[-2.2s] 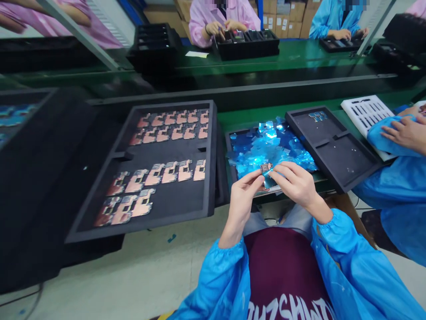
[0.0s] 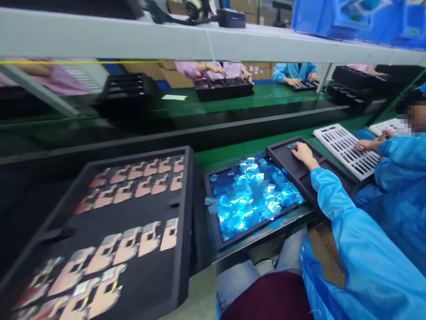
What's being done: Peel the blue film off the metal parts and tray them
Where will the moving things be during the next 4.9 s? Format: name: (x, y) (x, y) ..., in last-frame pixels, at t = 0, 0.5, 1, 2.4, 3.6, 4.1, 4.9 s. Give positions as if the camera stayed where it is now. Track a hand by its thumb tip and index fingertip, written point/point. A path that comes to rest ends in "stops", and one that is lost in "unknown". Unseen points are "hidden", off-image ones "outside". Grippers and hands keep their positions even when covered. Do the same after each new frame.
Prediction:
copper-colored metal part: (292, 147) (278, 172) (252, 223) (234, 224) hidden hidden (135, 283)

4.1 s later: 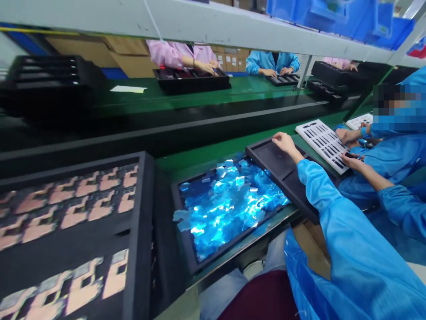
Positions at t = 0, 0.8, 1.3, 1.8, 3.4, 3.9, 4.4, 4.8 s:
copper-colored metal part: hidden (229, 246) (217, 249) (219, 244) outside outside stops
copper-colored metal part: hidden (279, 149) (279, 149) (279, 149) hidden (283, 141) (261, 217) (237, 266)
right hand: (271, 142)/(272, 142) (237, 241)/(233, 228) (213, 254)/(216, 248) (223, 243)/(218, 245) (254, 159)/(253, 159) (284, 146)/(288, 144) (263, 209)/(250, 200) (249, 251)/(238, 236)

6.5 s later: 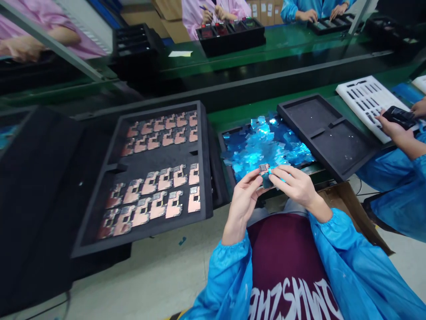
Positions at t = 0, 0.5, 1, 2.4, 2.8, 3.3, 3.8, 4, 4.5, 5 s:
copper-colored metal part: (266, 173) (186, 177) (133, 163) stops
copper-colored metal part: hidden hidden hidden outside outside hidden (236, 168) (248, 158) (255, 160) (253, 159)
left hand: (261, 176)/(259, 170) (171, 177)/(164, 174) (126, 162)/(130, 155) outside outside unknown
right hand: (276, 180)/(268, 180) (275, 157)/(276, 157) (262, 141)/(259, 134) (249, 157)/(243, 148) (252, 156)/(248, 148) (256, 147)/(254, 144) (261, 144)/(258, 143) (255, 154)/(253, 153) (256, 155)/(258, 157) (255, 157)/(253, 156)

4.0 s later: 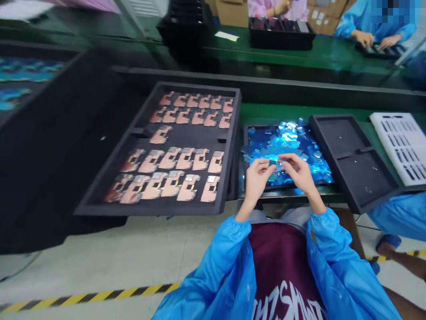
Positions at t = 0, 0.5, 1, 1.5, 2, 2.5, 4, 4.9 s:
copper-colored metal part: (274, 164) (279, 167) (278, 165) (276, 164) (281, 194) (179, 133) stops
copper-colored metal part: hidden hidden hidden hidden hidden hidden outside (280, 166)
left hand: (278, 166)/(270, 163) (278, 170)/(276, 166) (278, 167)/(274, 167) (275, 166)/(273, 162) (279, 191)/(273, 187) (180, 133)/(178, 129) outside (281, 172)/(280, 160)
right hand: (283, 162)/(280, 160) (283, 163)/(281, 164) (281, 165)/(278, 162) (285, 174)/(277, 174) (289, 155)/(289, 155) (292, 147)/(288, 137) (283, 147)/(281, 142) (286, 162)/(284, 164)

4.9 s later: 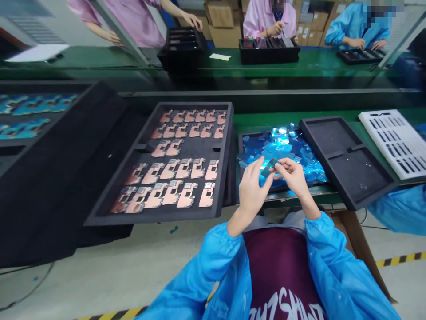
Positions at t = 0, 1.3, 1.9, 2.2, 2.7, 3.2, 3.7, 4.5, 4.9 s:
copper-colored metal part: (270, 168) (260, 167) (191, 146) (192, 144) (188, 145) stops
copper-colored metal part: hidden hidden hidden hidden hidden outside (242, 179) (265, 167) (268, 166)
left hand: (272, 174)/(270, 163) (262, 167)/(258, 167) (187, 144)/(189, 143) (195, 150)/(199, 147) outside outside (244, 190)/(238, 177) (267, 168)/(266, 170) (268, 170)/(266, 165)
right hand: (274, 164)/(275, 166) (295, 175)/(293, 174) (282, 155)/(278, 150) (276, 159)/(272, 149) (278, 160)/(274, 154) (279, 160)/(276, 156) (278, 159)/(273, 157) (270, 166)/(267, 165) (273, 167)/(267, 166)

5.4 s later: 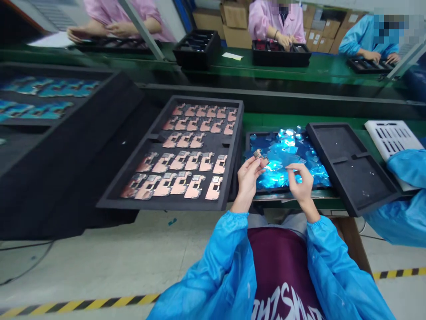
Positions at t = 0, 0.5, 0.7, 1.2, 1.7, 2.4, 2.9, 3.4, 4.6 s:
copper-colored metal part: (260, 159) (211, 144) (215, 140) stops
copper-colored metal part: hidden hidden hidden hidden outside (266, 178) (279, 179) (279, 176) (292, 177)
left hand: (263, 158)/(259, 158) (213, 144)/(207, 136) (213, 141)/(211, 137) (37, 136)/(49, 137) outside (267, 181)/(265, 184) (281, 183)/(278, 180) (278, 180)/(276, 176) (295, 182)/(289, 175)
right hand: (291, 169)/(286, 168) (278, 161)/(270, 156) (277, 160)/(269, 154) (272, 160)/(269, 156) (268, 163)/(264, 156) (264, 181)/(270, 181) (285, 174)/(280, 179) (285, 180)/(278, 180) (295, 183)/(294, 182)

